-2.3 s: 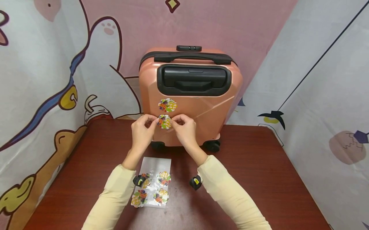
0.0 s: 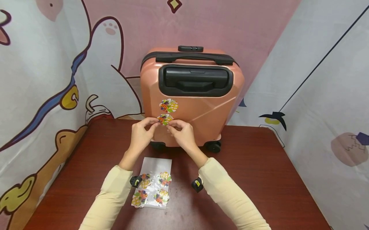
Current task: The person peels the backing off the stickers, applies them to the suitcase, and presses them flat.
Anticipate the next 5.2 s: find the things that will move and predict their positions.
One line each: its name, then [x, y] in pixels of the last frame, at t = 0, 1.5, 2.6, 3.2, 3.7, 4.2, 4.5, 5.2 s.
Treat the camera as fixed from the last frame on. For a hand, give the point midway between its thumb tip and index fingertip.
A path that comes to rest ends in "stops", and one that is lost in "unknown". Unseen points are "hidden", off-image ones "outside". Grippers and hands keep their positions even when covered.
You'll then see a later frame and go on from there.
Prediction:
left hand: [162, 122] [162, 123] [161, 124] [161, 124] [162, 124] [161, 125] [158, 130] [148, 154]
right hand: [171, 125] [171, 128] [175, 119] [179, 120] [181, 122] [183, 126] [184, 131] [180, 159]

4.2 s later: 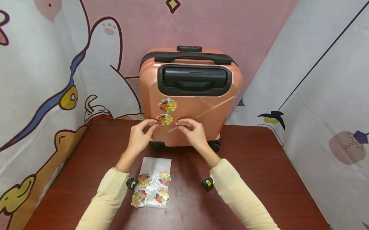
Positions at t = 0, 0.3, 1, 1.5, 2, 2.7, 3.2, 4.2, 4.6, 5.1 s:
round fruit sticker: [164, 178] [164, 178] [164, 178] [164, 178] [164, 178] [165, 178] [165, 177] [168, 169] stops
round fruit sticker: [144, 180] [144, 180] [144, 180] [144, 180] [144, 180] [144, 179] [145, 178] [147, 170] stops
white sticker backing sheet: [153, 183] [153, 183] [153, 183] [153, 183] [153, 183] [154, 181] [154, 182] [156, 176] stops
left hand: [160, 124] [157, 130] [148, 153] [142, 167] [142, 172] [144, 175] [145, 174] [147, 165] stops
right hand: [182, 125] [183, 131] [180, 158] [176, 168] [175, 170] [176, 169] [175, 169] stops

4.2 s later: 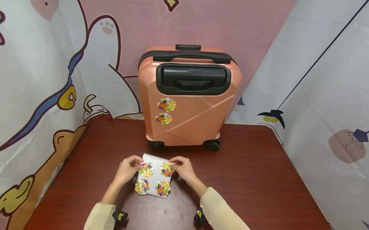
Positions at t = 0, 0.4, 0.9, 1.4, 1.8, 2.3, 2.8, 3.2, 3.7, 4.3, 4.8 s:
round fruit sticker: [167, 169] [168, 169] [169, 170] [168, 171] [168, 170] [168, 169] [168, 167] [168, 167] [170, 164] [172, 153] [177, 142]
left hand: [146, 165] [148, 165] [149, 165] [148, 165] [147, 166] [144, 168] [153, 163] [163, 167] [166, 166] [168, 153] [173, 142]
right hand: [174, 165] [174, 165] [175, 166] [174, 167] [176, 167] [176, 166] [177, 165] [177, 165] [179, 163] [181, 152] [186, 141]

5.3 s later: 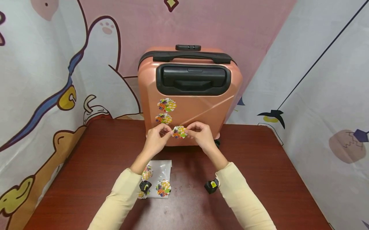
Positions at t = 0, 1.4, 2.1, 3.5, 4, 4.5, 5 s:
round fruit sticker: [179, 132] [191, 110] [192, 107] stops
left hand: [176, 132] [187, 109] [188, 105] [187, 104] [188, 107] stops
right hand: [189, 131] [203, 108] [204, 105] [205, 104] [205, 106] [198, 105] [199, 111]

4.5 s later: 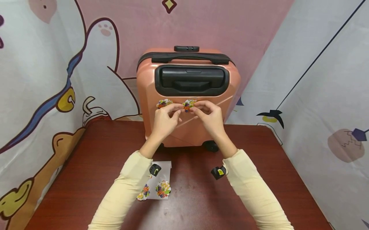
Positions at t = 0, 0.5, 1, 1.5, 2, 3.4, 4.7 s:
left hand: [186, 108] [187, 108] [187, 108] [188, 109] [187, 109] [187, 109] [181, 123]
right hand: [197, 106] [198, 111] [195, 102] [195, 112] [196, 103] [208, 104] [204, 122]

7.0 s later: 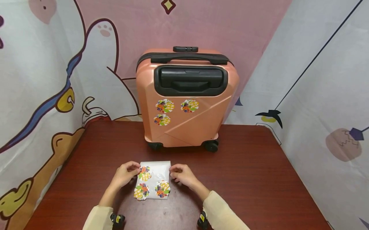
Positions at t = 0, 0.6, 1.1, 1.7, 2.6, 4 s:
round fruit sticker: [145, 173] [146, 173] [147, 174] [148, 172] [152, 173] [156, 173]
left hand: [144, 169] [146, 170] [147, 170] [148, 170] [153, 170] [148, 170]
right hand: [174, 173] [173, 172] [174, 173] [174, 167] [161, 169] [167, 172]

